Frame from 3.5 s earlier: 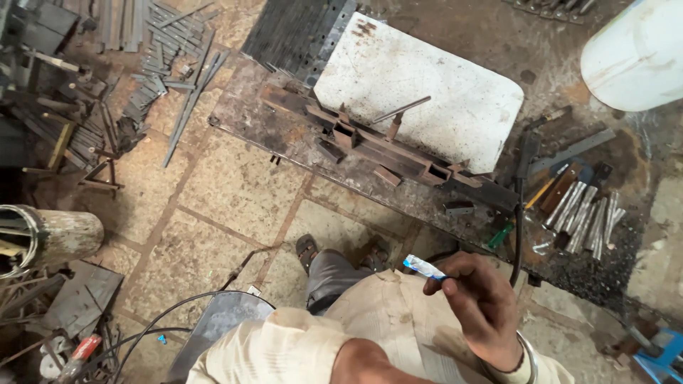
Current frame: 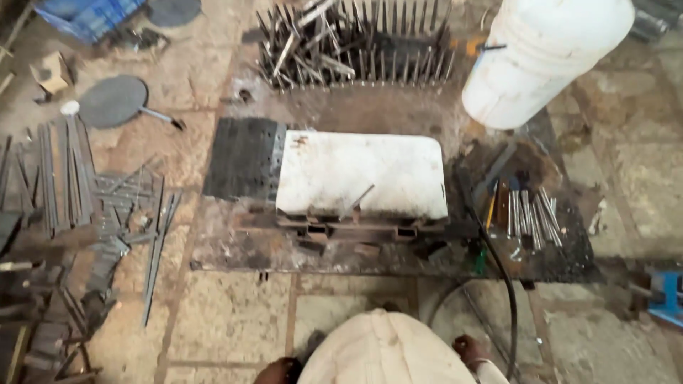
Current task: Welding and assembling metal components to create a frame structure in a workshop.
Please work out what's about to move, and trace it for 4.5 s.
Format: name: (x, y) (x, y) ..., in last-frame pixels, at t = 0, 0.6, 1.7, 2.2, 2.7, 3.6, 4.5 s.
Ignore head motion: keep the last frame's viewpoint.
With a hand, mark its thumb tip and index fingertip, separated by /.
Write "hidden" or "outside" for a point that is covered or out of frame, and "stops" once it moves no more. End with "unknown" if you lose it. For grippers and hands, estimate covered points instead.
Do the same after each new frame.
flat steel strip with holes: (277, 162) (277, 162) (277, 162) (277, 162) (277, 162) (277, 162) (290, 185)
left hand: (290, 383)/(295, 373) (297, 379)/(296, 372) (283, 199)/(282, 201) unknown
right hand: (452, 343)/(455, 342) (461, 357)/(463, 353) (492, 293)/(495, 299) (488, 246)/(501, 245) (495, 237)/(508, 237) (430, 194)/(433, 191) (429, 208)/(433, 205)

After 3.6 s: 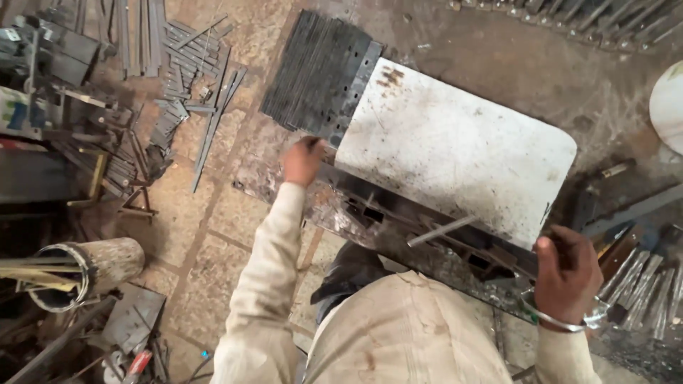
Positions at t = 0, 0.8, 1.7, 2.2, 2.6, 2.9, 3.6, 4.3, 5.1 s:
flat steel strip with holes: (354, 96) (368, 89) (359, 92) (378, 95) (377, 142) (388, 144) (383, 161) (385, 144) (386, 111)
left hand: (321, 143)/(318, 140) (355, 135)/(343, 123) (351, 136)/(324, 118) (346, 133)/(355, 127) (351, 148)/(354, 135) (351, 154)/(350, 138) (358, 158)/(371, 130) (328, 142)/(320, 140) (331, 144)/(323, 139)
right hand: (542, 238)/(553, 234) (523, 257)/(533, 254) (516, 257)/(532, 251) (498, 235)/(513, 226) (503, 255)/(519, 245) (512, 264)/(529, 256) (423, 193)/(429, 189) (418, 158)/(414, 155) (412, 126)/(408, 126)

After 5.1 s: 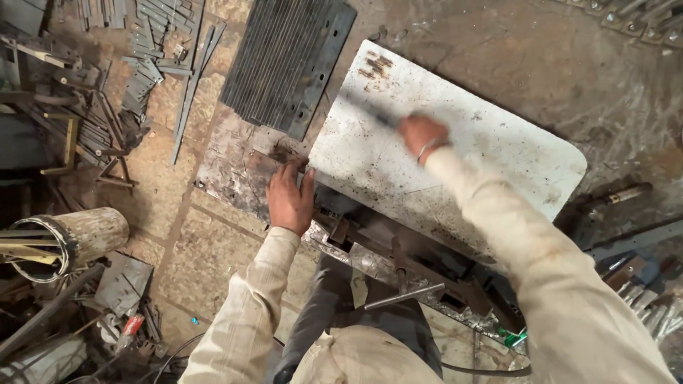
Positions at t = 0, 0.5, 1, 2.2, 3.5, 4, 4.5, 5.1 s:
flat steel strip with holes: (382, 114) (403, 191) (515, 139) (421, 215) (391, 223) (388, 222) (397, 225) (408, 227)
left hand: (311, 172)/(302, 161) (313, 171)/(306, 160) (323, 163)/(316, 156) (345, 160)/(344, 143) (351, 198)/(358, 188) (351, 196)/(357, 191) (358, 196)/(357, 192) (389, 213)/(396, 213)
right hand: (412, 130)/(407, 128) (439, 204)/(436, 196) (523, 166)/(530, 167) (459, 243)/(464, 240) (442, 245)/(445, 240) (450, 246)/(445, 242) (452, 253)/(451, 248) (372, 307)/(382, 301)

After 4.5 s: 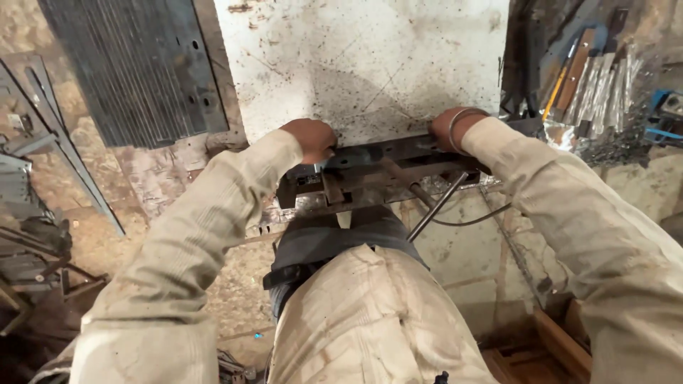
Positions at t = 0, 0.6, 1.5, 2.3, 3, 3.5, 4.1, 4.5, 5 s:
flat steel strip with holes: (379, 153) (390, 147) (351, 146) (388, 139) (388, 137) (394, 134) (385, 130) stops
clamp screw with T-handle: (438, 207) (438, 207) (438, 207) (438, 207) (438, 207) (377, 196) (369, 187) (373, 186) (361, 180)
left hand: (327, 153)/(324, 150) (364, 146)/(370, 141) (353, 134)/(355, 130) (369, 133)/(366, 134) (367, 131)/(364, 130) (369, 131)/(367, 127) stops
right hand: (442, 141)/(438, 136) (408, 236)/(412, 224) (353, 176)/(398, 169) (348, 165)/(383, 156) (356, 166)/(390, 159) (415, 183)/(409, 154) (372, 206)/(375, 186) (391, 179)/(407, 152) (371, 179)/(399, 181)

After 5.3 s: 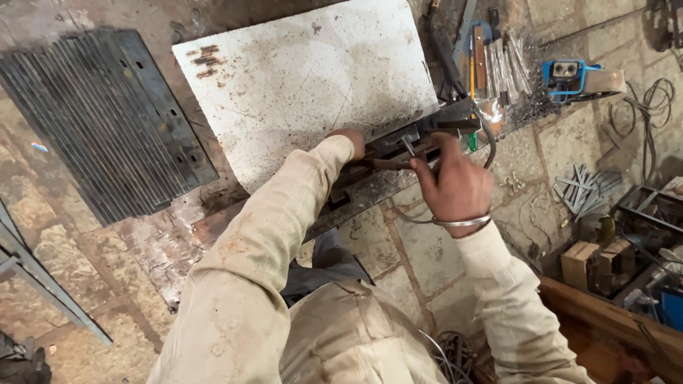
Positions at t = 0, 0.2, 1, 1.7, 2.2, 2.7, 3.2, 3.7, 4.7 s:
flat steel strip with holes: (375, 146) (375, 145) (376, 144) (369, 144) (338, 157) stops
clamp screw with T-handle: (418, 162) (419, 164) (422, 168) (441, 173) (414, 178) stops
short shiny steel rod: hidden hidden hidden hidden (511, 88) (523, 78) (498, 146) (456, 141) (426, 138)
dark metal spacer block: hidden hidden hidden hidden (449, 155) (449, 155) (449, 155) (449, 155) (432, 142)
left hand: (358, 152)/(353, 151) (357, 152)/(352, 150) (359, 151)/(353, 147) (349, 146)/(348, 136) unknown
right hand: (412, 161)/(434, 139) (428, 161)/(438, 122) (408, 178)/(436, 168) (458, 181)/(478, 172) (491, 105)/(506, 97) (532, 84)/(539, 85) (524, 154)/(529, 140) (473, 149)/(475, 137) (443, 156)/(434, 148)

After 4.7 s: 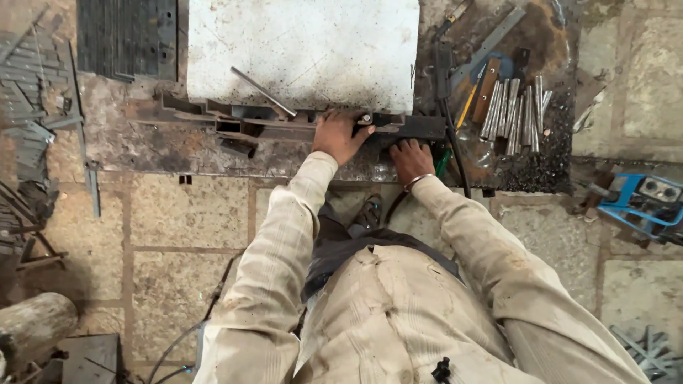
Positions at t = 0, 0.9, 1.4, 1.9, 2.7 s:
short shiny steel rod: (364, 118) (360, 120) (360, 117) (355, 121) (347, 115)
dark metal spacer block: (401, 150) (392, 122) (369, 114) (362, 115) (362, 115)
black welding torch with cable: (443, 70) (443, 70) (443, 70) (443, 70) (505, 84)
left hand: (373, 128)/(364, 112) (372, 130)/(360, 111) (373, 134)/(360, 108) (360, 146)/(356, 110) (358, 140)/(347, 105)
right hand: (400, 163)/(394, 152) (392, 128)/(392, 110) (366, 118)/(362, 95) (424, 86)/(450, 63) (485, 105)/(511, 93)

